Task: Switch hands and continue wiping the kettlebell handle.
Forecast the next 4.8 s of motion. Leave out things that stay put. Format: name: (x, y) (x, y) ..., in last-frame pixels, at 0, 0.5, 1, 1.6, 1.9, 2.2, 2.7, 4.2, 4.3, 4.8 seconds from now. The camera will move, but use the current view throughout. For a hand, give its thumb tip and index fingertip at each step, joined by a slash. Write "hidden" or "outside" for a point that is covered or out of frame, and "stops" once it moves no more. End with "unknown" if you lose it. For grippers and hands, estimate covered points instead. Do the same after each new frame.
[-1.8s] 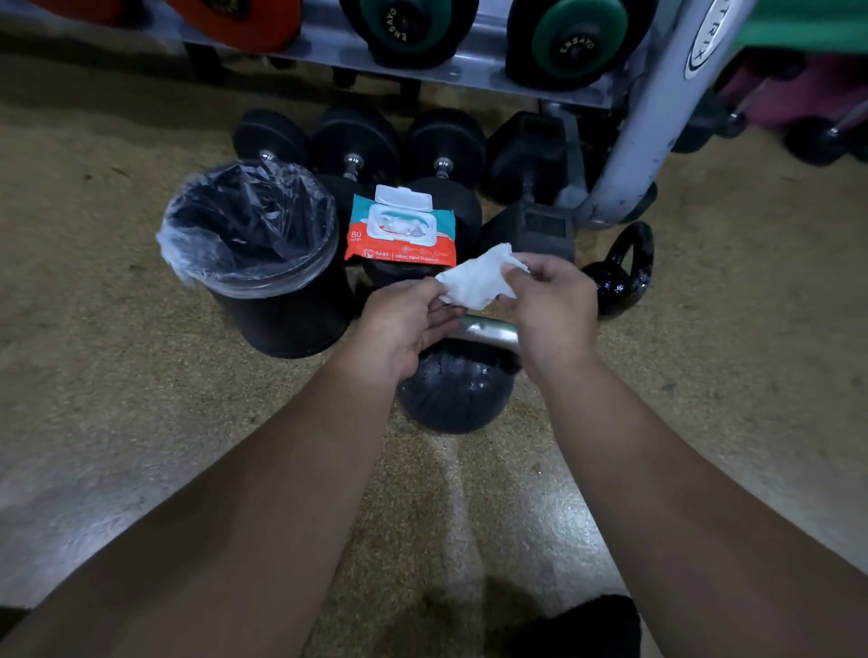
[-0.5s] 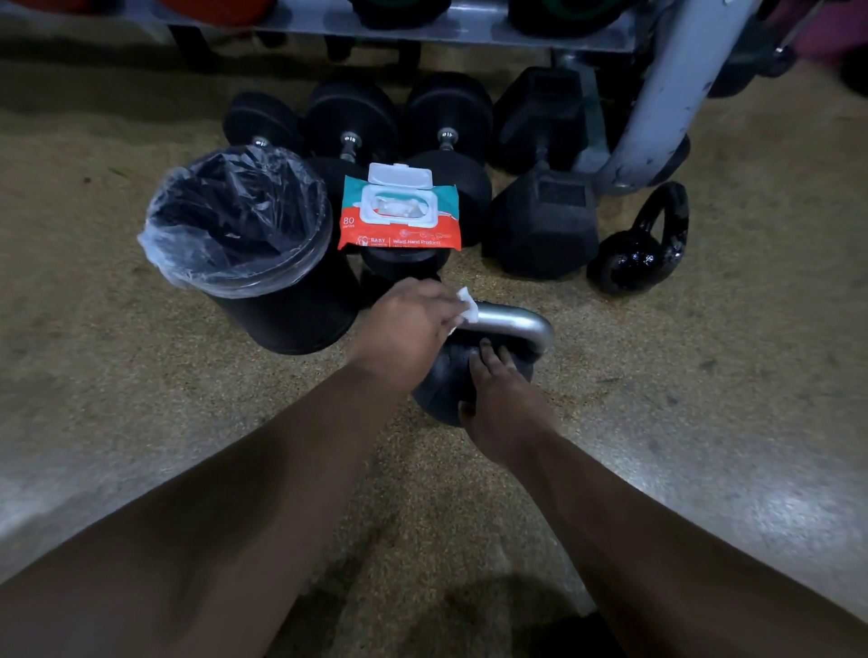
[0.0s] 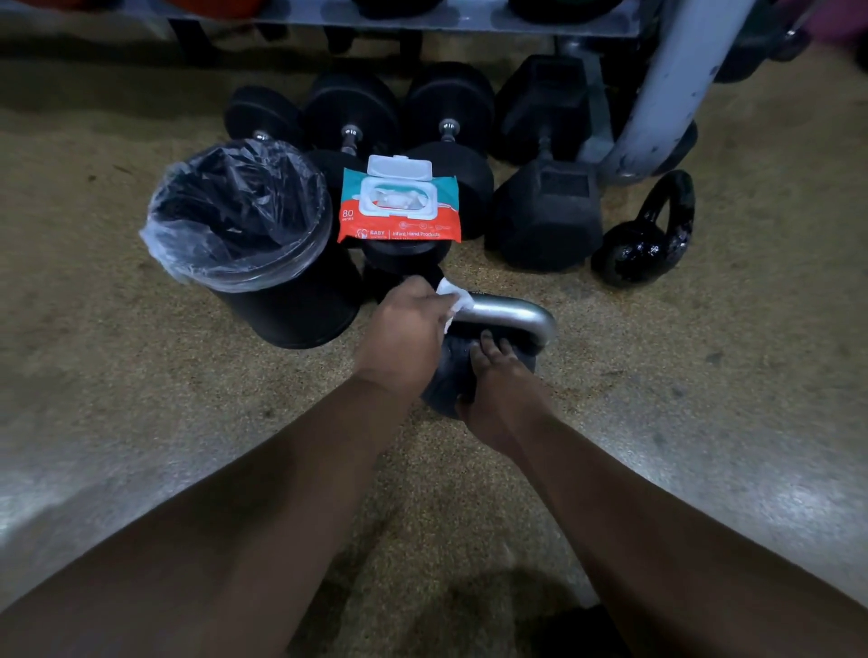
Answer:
white wet wipe: (453, 300) (440, 303) (440, 300) (439, 310) (439, 301) (460, 298) (456, 298) (427, 299) (426, 307) (433, 308)
left hand: (447, 310)/(454, 303) (437, 304)/(439, 304) (432, 301)/(442, 291) (435, 315)/(439, 309) (436, 301)/(446, 287) (452, 305)/(469, 294) (442, 306)/(457, 301) (412, 297)/(418, 287) (413, 310)/(417, 299) (422, 312)/(424, 298)

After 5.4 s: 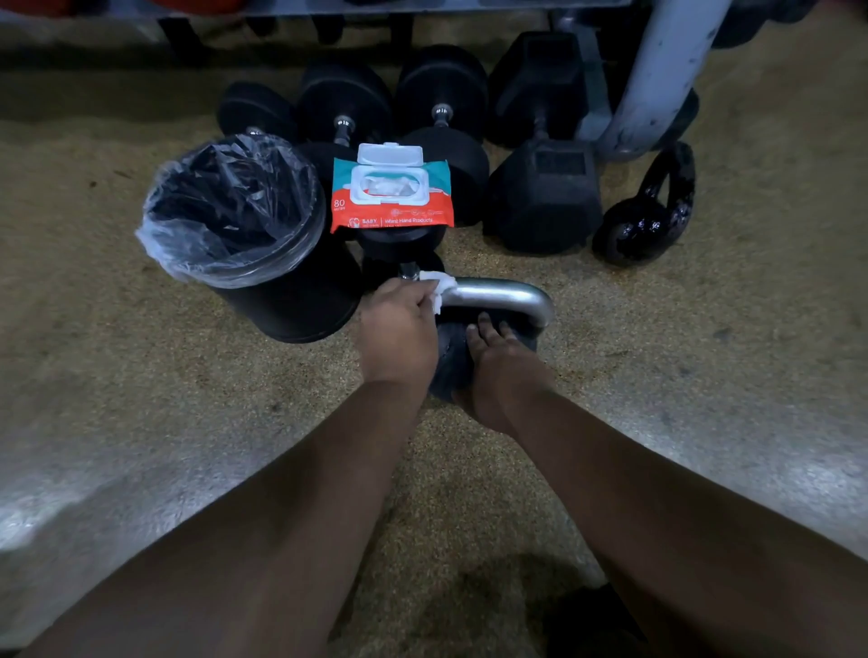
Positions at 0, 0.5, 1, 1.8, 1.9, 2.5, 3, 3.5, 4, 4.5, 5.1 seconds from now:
white wet wipe: (438, 286) (432, 285) (429, 281) (423, 282) (410, 294) (416, 298) (413, 299) (425, 290) (421, 291) (410, 289) (406, 306)
left hand: (427, 293)/(432, 280) (417, 286)/(420, 275) (418, 280)/(422, 271) (408, 282)/(414, 273) (394, 292)/(400, 283) (400, 298)/(405, 287) (398, 301)/(399, 289) (408, 290)/(410, 278) (405, 292)/(410, 280) (392, 291)/(399, 279) (396, 313)/(401, 301)

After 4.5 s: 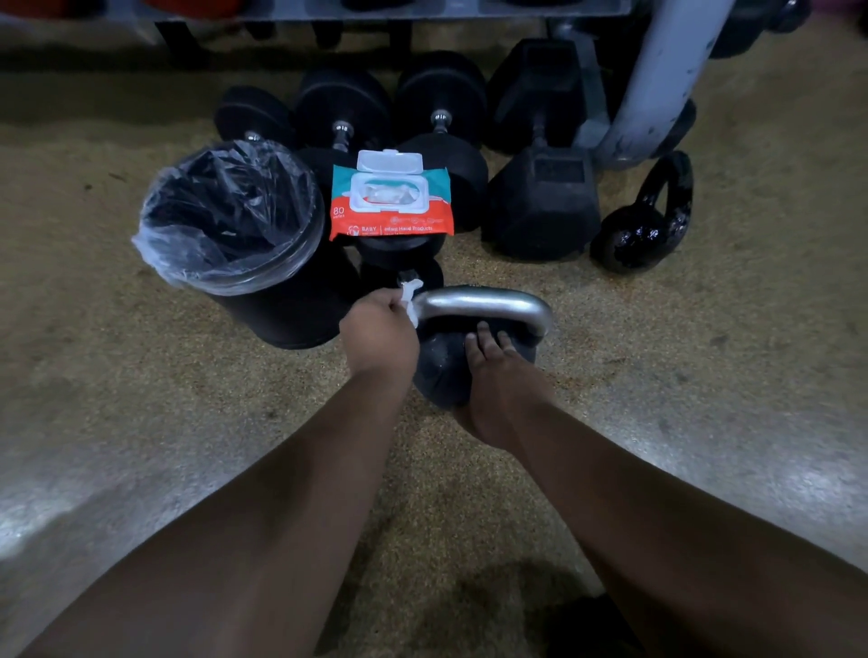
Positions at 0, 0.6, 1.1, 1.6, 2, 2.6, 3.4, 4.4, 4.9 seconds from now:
white wet wipe: (410, 297) (405, 313) (407, 319) (408, 315) (406, 319) (407, 308) (410, 312) (406, 320) (409, 320)
left hand: (392, 299)/(398, 287) (395, 321)/(401, 308) (395, 322)/(393, 310) (395, 317)/(396, 306) (400, 328)/(398, 313) (398, 317)/(401, 303) (397, 324)/(400, 305) (385, 329)/(395, 314) unknown

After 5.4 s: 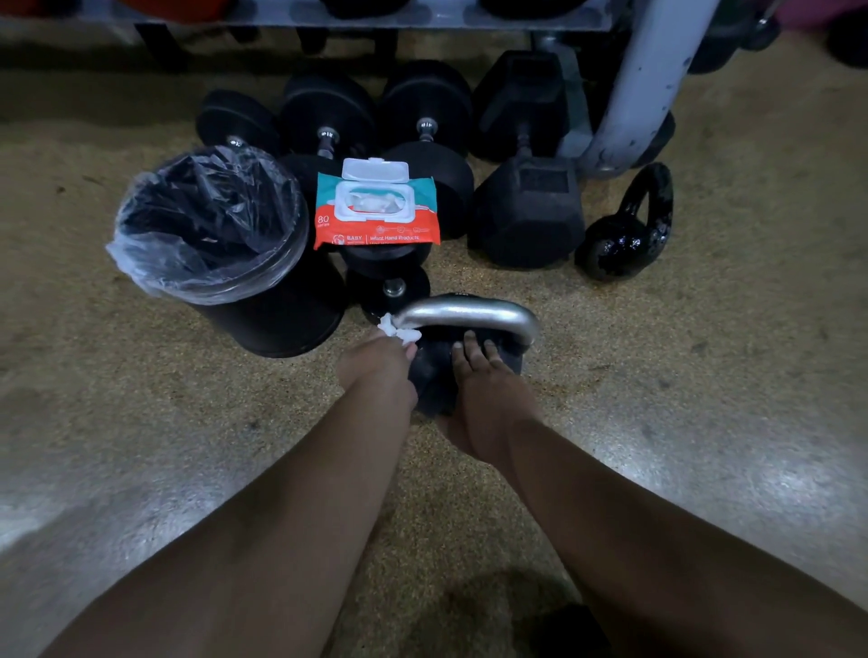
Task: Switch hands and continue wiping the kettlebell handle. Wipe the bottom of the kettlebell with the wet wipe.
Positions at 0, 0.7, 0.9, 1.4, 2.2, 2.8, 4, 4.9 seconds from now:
white wet wipe: (399, 330) (434, 373) (464, 372) (505, 342) (514, 342) stops
left hand: (390, 350)/(391, 338) (432, 380)/(428, 374) (455, 373)/(463, 367) (458, 391)/(466, 341) (443, 410)/(464, 345) (434, 406)/(463, 346) stops
right hand: (434, 401)/(459, 336) (469, 369)/(459, 356) (462, 368)/(458, 364) (502, 349)/(494, 345) (509, 349)/(503, 341) (503, 347)/(497, 339) (505, 349)/(504, 341) (506, 347)/(505, 342)

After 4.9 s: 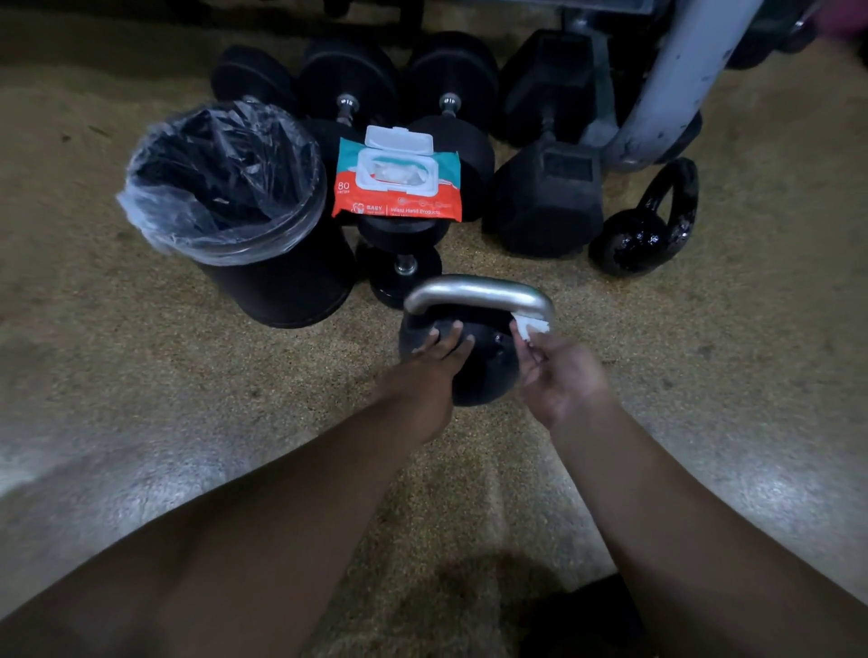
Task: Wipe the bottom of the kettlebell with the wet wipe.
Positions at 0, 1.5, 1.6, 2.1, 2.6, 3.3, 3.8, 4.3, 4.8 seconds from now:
white wet wipe: (530, 327) (523, 322) (528, 326) (505, 317) (496, 315) (496, 315) (496, 316) (513, 319) (519, 322)
left hand: (436, 388)/(469, 329) (437, 387)/(469, 327) (437, 387)/(462, 328) (431, 393)/(450, 329) stops
right hand: (521, 331)/(519, 327) (518, 335)/(514, 329) (520, 334)/(517, 329) (498, 320)/(499, 316) (488, 324)/(489, 317) (488, 320)/(491, 309) (490, 322)/(485, 315) (511, 332)/(514, 322) (510, 327)/(513, 323)

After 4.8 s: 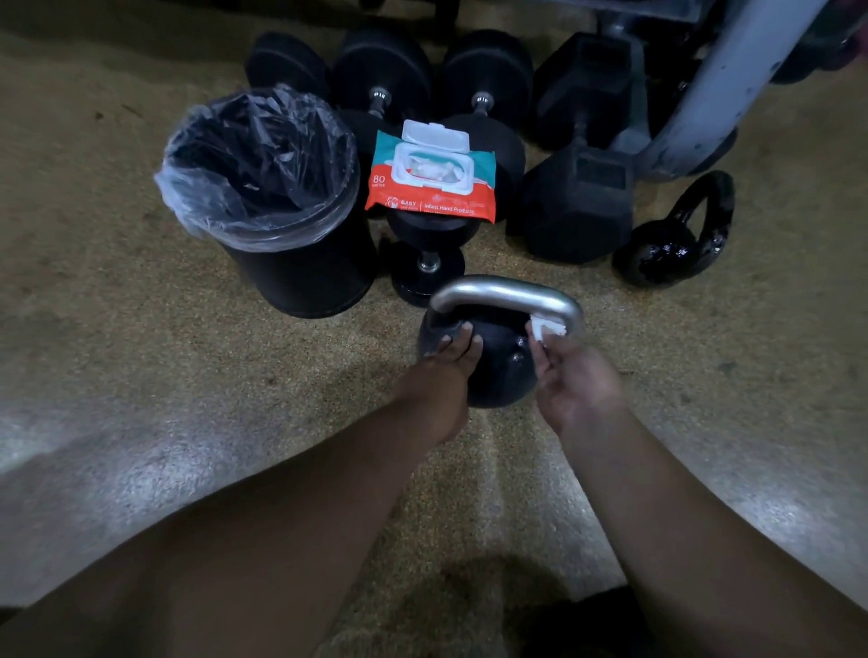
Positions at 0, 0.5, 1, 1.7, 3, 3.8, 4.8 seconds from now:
white wet wipe: (547, 327) (518, 318) (514, 318) (524, 318) (495, 314) (485, 311) (498, 317)
left hand: (451, 393)/(477, 330) (450, 395)/(475, 329) (447, 397)/(475, 328) (455, 400)/(474, 329) (458, 404)/(459, 337) (452, 405)/(461, 336) (445, 346)/(433, 332)
right hand: (538, 332)/(540, 328) (516, 319)/(515, 314) (510, 325)/(505, 324) (515, 324)/(510, 320) (494, 312)/(498, 309) (480, 316)/(486, 312) (494, 323)/(510, 311)

